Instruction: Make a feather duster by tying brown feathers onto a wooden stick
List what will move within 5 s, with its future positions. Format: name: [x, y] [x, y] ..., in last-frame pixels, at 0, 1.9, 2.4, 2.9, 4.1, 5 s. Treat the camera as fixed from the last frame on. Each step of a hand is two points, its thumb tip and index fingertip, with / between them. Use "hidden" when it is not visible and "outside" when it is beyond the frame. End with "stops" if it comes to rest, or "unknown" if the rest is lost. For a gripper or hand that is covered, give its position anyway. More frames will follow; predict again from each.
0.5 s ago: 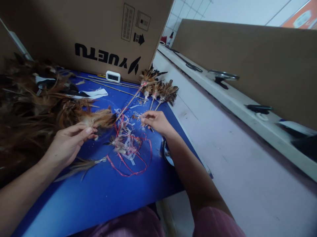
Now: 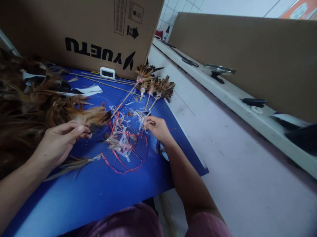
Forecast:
bunch of light brown feathers: [90, 118] [95, 125] [94, 121] [92, 116] [82, 113] [80, 110]
left hand: [85, 129]/[84, 127] [85, 135]/[87, 136] unknown
right hand: [144, 125]/[143, 121] [126, 138]/[126, 135] [127, 138]/[124, 133] [130, 130]/[125, 127] [193, 157]/[188, 152] [191, 154]/[186, 152]

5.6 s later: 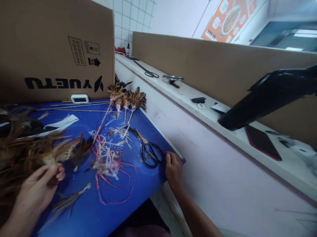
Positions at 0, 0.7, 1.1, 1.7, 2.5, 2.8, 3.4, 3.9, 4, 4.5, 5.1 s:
bunch of light brown feathers: [62, 152] [63, 153] [65, 152] [63, 153] [44, 152] [43, 151] [36, 151] [35, 149] [35, 150] [35, 150] [31, 150]
long red string: [116, 184] [116, 184] [116, 184] [116, 184] [106, 164] [87, 168] stops
tangle of white and pink string scraps: [106, 159] [106, 159] [106, 159] [106, 159] [112, 145] [109, 143] stops
small tuft of brown feathers: hidden hidden hidden hidden [79, 155] [72, 159] [70, 130] [79, 129] [72, 132] [75, 130] [75, 130]
right hand: [169, 154]/[166, 153] [157, 158]/[157, 155] [157, 159]/[159, 155] [157, 157]/[158, 154] [99, 150]/[95, 147] [79, 154]/[71, 153] [78, 133]/[76, 131] [78, 141]/[79, 140] [80, 136]/[82, 135] [87, 151]/[89, 148] [57, 163]/[65, 158]

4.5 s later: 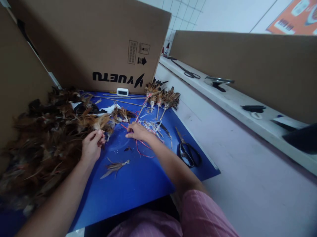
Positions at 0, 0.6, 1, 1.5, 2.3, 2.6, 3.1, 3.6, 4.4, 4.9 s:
long red string: [142, 145] [142, 145] [142, 145] [142, 145] [142, 145] [142, 145] [142, 145] [144, 147] [147, 141] [154, 142]
slim tied bundle of dark feathers: [115, 167] [115, 167] [115, 167] [115, 167] [115, 167] [115, 167] [114, 167] [114, 146] stops
right hand: [127, 134]/[128, 132] [108, 137]/[112, 135] [126, 128]/[125, 127] [121, 120]/[120, 119] [131, 117]/[130, 118] [135, 116]/[133, 113] [125, 165]/[125, 167] [138, 135]/[136, 136] [149, 133]/[150, 129] [163, 128]/[161, 128]

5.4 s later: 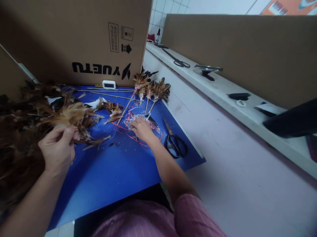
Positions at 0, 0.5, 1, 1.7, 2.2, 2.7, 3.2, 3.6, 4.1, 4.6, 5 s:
bunch of light brown feathers: [73, 117] [100, 118] [109, 120] [109, 121] [114, 124] [117, 127] [106, 120] [89, 118] [71, 117] [99, 121] [111, 121]
slim tied bundle of dark feathers: [98, 142] [98, 142] [98, 142] [98, 142] [98, 142] [98, 142] [98, 142] [98, 142] [99, 137] [116, 130] [117, 142]
left hand: [77, 129]/[72, 129] [106, 128]/[104, 129] [110, 131]/[109, 133] [109, 131]/[108, 133] [115, 133]/[113, 135] [116, 134]/[116, 137] [106, 130]/[107, 131] [93, 127]/[94, 128] [80, 125]/[81, 127] [100, 128]/[101, 132] [108, 131]/[108, 135]
right hand: [135, 128]/[131, 127] [148, 118]/[149, 118] [148, 120]/[147, 117] [155, 115]/[155, 117] [144, 125]/[142, 124] [128, 141]/[124, 142] [129, 135]/[126, 136] [120, 136]/[119, 135] [109, 136]/[108, 137] [122, 134]/[121, 133] [131, 128]/[128, 127]

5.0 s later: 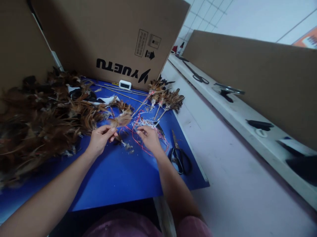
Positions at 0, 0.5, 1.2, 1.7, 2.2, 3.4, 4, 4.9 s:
long red string: [142, 142] [142, 142] [151, 135] [145, 138] [146, 139] [153, 140] [158, 141] [158, 141]
right hand: [139, 131]/[136, 130] [141, 114]/[140, 115] [167, 116]/[167, 117] [137, 124]/[137, 124] [142, 125]/[142, 126] [165, 132]/[162, 129] [160, 140]/[159, 141] [153, 143]/[152, 144]

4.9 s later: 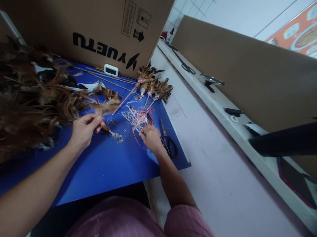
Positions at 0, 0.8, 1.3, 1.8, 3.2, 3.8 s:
bunch of light brown feathers: [106, 107] [117, 119] [119, 122] [119, 123] [118, 129] [108, 133]
left hand: [104, 118]/[103, 120] [113, 126]/[113, 130] [116, 129]/[116, 132] [116, 129]/[115, 131] [113, 131]/[115, 135] [110, 136]/[112, 141]
right hand: [142, 132]/[141, 133] [132, 132]/[130, 129] [121, 131]/[119, 131] [125, 130]/[121, 131] [119, 133]/[118, 135] [111, 135]/[114, 136]

